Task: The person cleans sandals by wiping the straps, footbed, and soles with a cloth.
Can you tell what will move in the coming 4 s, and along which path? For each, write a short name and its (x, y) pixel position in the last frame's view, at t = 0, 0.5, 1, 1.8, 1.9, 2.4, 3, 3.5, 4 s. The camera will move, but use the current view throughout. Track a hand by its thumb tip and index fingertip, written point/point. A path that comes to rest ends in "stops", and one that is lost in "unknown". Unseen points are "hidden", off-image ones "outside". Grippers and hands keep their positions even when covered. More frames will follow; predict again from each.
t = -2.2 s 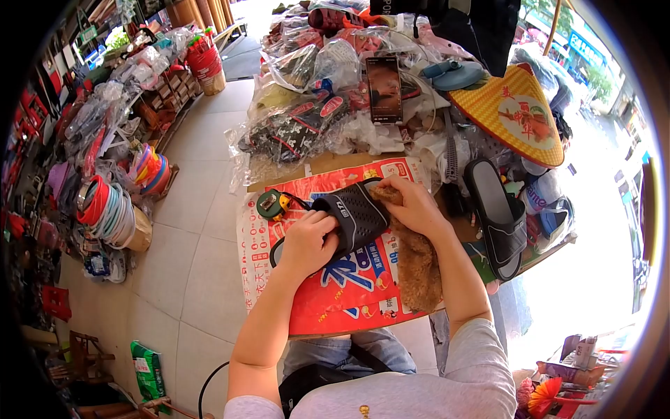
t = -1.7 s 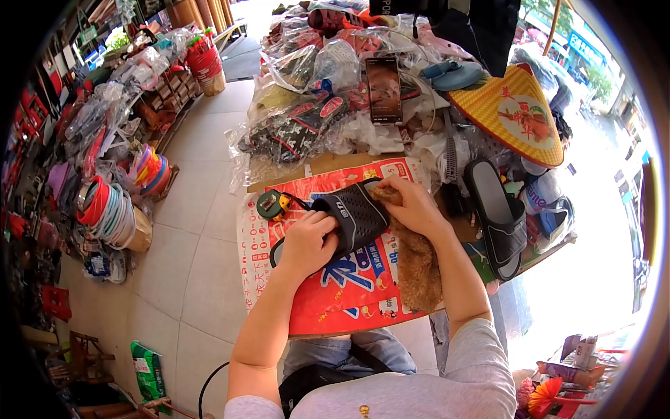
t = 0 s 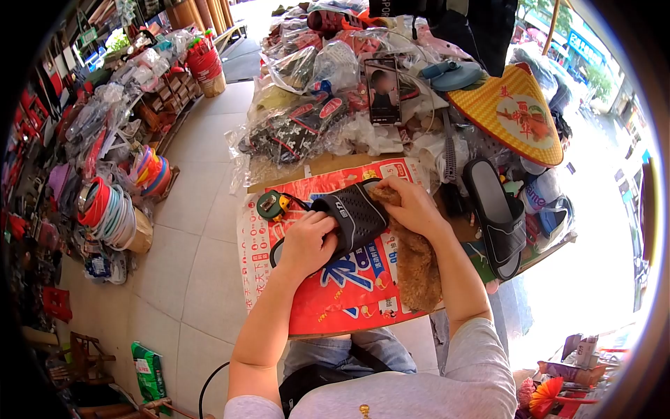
brown cloth: (416, 255) (415, 254) (415, 254) (415, 255) (415, 255) (420, 243) (383, 261) (397, 253) (400, 260)
right hand: (387, 204)/(381, 186) (387, 205)/(380, 187) (387, 205)/(381, 187) (387, 205)/(380, 186) (387, 205)/(380, 187) (409, 189)/(401, 172) (363, 227)/(343, 214) (386, 208)/(367, 192) (394, 222)/(378, 204)

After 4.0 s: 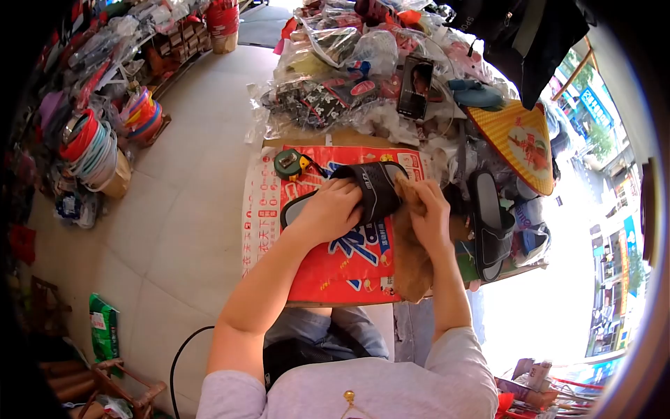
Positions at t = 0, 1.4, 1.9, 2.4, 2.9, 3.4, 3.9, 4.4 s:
black slide sandal with grey footbed: (351, 196) (353, 193) (356, 190) (377, 182) (362, 185) (351, 186) (340, 181) (319, 181)
brown cloth: (410, 241) (389, 247) (406, 245) (371, 220) (354, 232) (340, 258) (342, 256) (337, 251)
left hand: (356, 210)/(358, 196) (356, 209)/(358, 196) (359, 222)/(371, 192) (358, 213)/(372, 160) (333, 175)/(357, 156) (327, 168)/(347, 144) (335, 167)/(340, 154) (290, 152)/(326, 143)
right hand: (410, 206)/(402, 184) (388, 243)/(382, 233) (404, 220)/(400, 208) (373, 220)/(371, 202) (358, 233)/(348, 213) (346, 258)/(332, 242) (333, 267)/(317, 256) (332, 277)/(319, 270)

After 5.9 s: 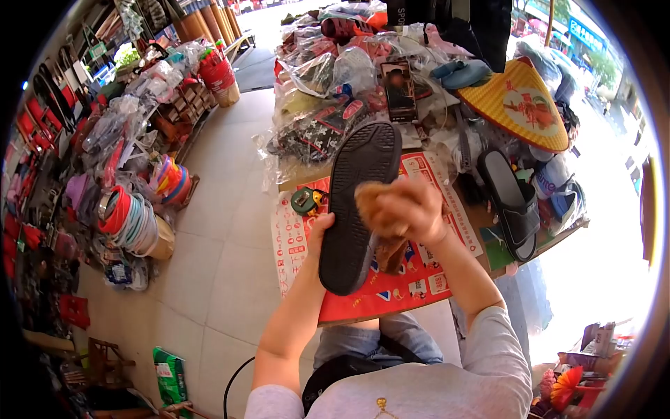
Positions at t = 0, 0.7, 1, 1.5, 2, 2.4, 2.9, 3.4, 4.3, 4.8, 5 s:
black slide sandal with grey footbed: (354, 205) (386, 219) (385, 223) (362, 218) (360, 227) (361, 220) (355, 220) (354, 224) (353, 231) (357, 238) (355, 237)
brown cloth: (384, 221) (444, 171) (437, 183) (400, 199) (378, 230) (343, 272) (353, 277) (386, 246) (400, 220) (399, 228) (383, 232)
left hand: (330, 215)/(359, 200) (367, 255)/(365, 205) (368, 263)/(368, 210) (339, 219)/(362, 202) (336, 207)/(363, 201) (331, 202)/(365, 200) (326, 203)/(358, 195) (329, 203)/(356, 197) (334, 208)/(357, 208) (347, 213)/(358, 214) (340, 210)/(362, 214)
right hand: (391, 203)/(389, 191) (446, 163)/(441, 137) (448, 191)/(437, 159) (398, 195)/(386, 171) (374, 225)/(359, 213) (351, 292)/(326, 287) (364, 286)/(351, 283) (382, 222)/(369, 215) (409, 189)/(397, 175) (400, 189)/(393, 171) (384, 214)/(368, 200)

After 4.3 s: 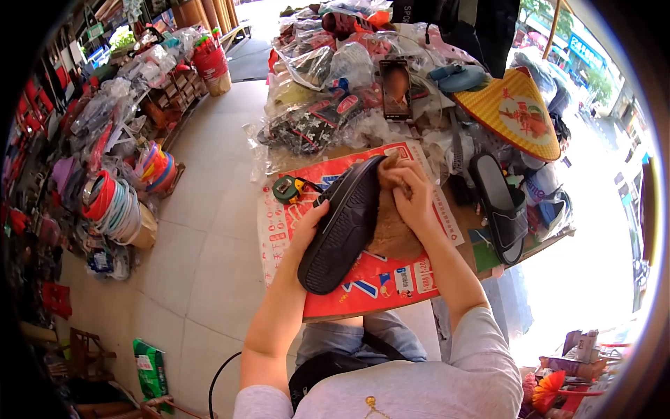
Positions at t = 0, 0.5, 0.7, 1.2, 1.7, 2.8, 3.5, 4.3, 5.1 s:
black slide sandal with grey footbed: (343, 225) (347, 233) (345, 232) (347, 233) (353, 227) (345, 230) (336, 210) (367, 171) (361, 170)
black slide sandal with grey footbed: (499, 206) (499, 206) (499, 206) (499, 206) (499, 206) (499, 206) (499, 206) (516, 211) (400, 255)
brown cloth: (392, 217) (390, 224) (375, 227) (370, 236) (351, 247) (365, 235) (472, 247) (494, 263) (438, 285)
left hand: (325, 201)/(348, 202) (337, 207)/(349, 209) (332, 204)/(353, 209) (320, 196)/(357, 199) (315, 199)/(365, 208) (295, 195)/(353, 203) (339, 215)/(341, 185) (374, 194)/(370, 166) (385, 255)/(383, 247)
right hand: (401, 186)/(391, 171) (393, 186)/(388, 167) (376, 209)/(362, 194) (372, 220)/(357, 206) (365, 250)/(346, 234) (361, 246)/(345, 228) (500, 222)/(497, 201) (514, 226)/(519, 221) (453, 255)/(455, 233)

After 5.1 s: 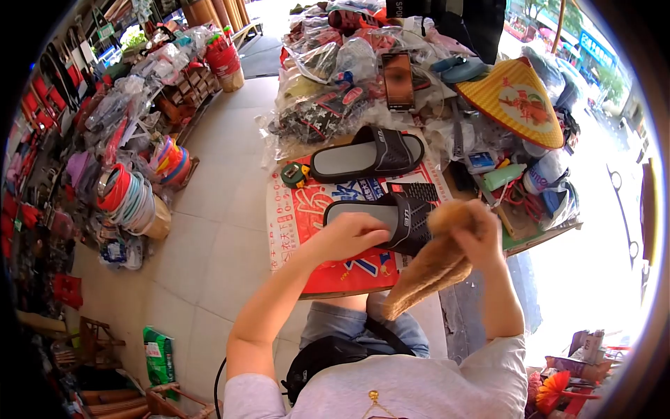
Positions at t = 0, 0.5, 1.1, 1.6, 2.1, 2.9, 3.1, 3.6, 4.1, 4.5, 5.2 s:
black slide sandal with grey footbed: (389, 222) (395, 209) (361, 188) (356, 187) (354, 192) (343, 195) (340, 195) (340, 199) (342, 199) stops
brown cloth: (434, 262) (466, 229) (412, 243) (408, 230) (410, 228) (400, 238) (400, 240) (395, 238) (391, 240) (394, 241) (405, 227)
left hand: (383, 232)/(382, 225) (399, 194)/(408, 185) (368, 186)/(395, 189) (362, 183)/(398, 176) (352, 194)/(399, 175) (363, 201)/(408, 186) (366, 201)/(405, 184) (365, 203)/(405, 185) (366, 208)/(409, 192) (360, 204)/(407, 189) (361, 184)/(397, 179)
right hand: (449, 232)/(450, 211) (491, 195)/(498, 177) (407, 206)/(403, 191) (411, 185)/(409, 171) (416, 179)/(416, 163) (399, 190)/(398, 182) (398, 179)/(395, 171) (391, 193)/(382, 182) (385, 205)/(374, 194) (385, 204)/(376, 197) (407, 187)/(400, 174)

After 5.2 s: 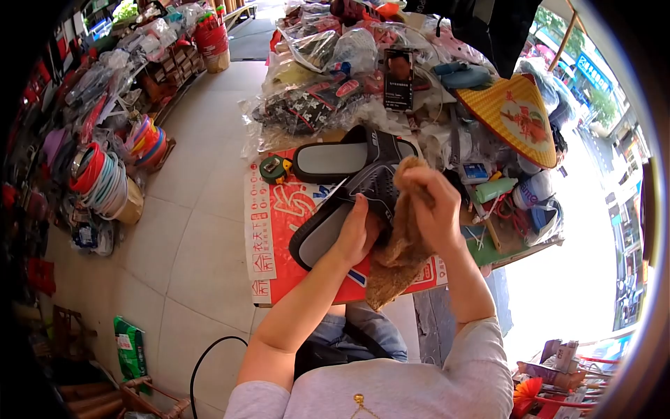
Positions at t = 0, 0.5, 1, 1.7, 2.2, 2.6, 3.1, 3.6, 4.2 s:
black slide sandal with grey footbed: (351, 212) (350, 212) (352, 212) (343, 194) (343, 195) (340, 189) (352, 197) (352, 186) (357, 194)
brown cloth: (401, 241) (403, 241) (401, 248) (372, 262) (373, 255) (360, 262) (384, 255) (370, 246) (392, 215)
left hand: (356, 189)/(393, 185) (359, 190)/(393, 188) (341, 195)/(396, 184) (286, 189)/(354, 166) (283, 185)/(352, 160) (282, 183)/(346, 158) (393, 228)/(385, 205) (337, 175)/(358, 163) (341, 199)/(354, 188)
right hand: (406, 197)/(402, 183) (415, 193)/(409, 179) (415, 195)/(410, 181) (373, 233)/(363, 226) (384, 213)/(379, 201) (371, 226)/(364, 216) (400, 181)/(400, 174) (357, 220)/(377, 174) (398, 185)/(400, 155)

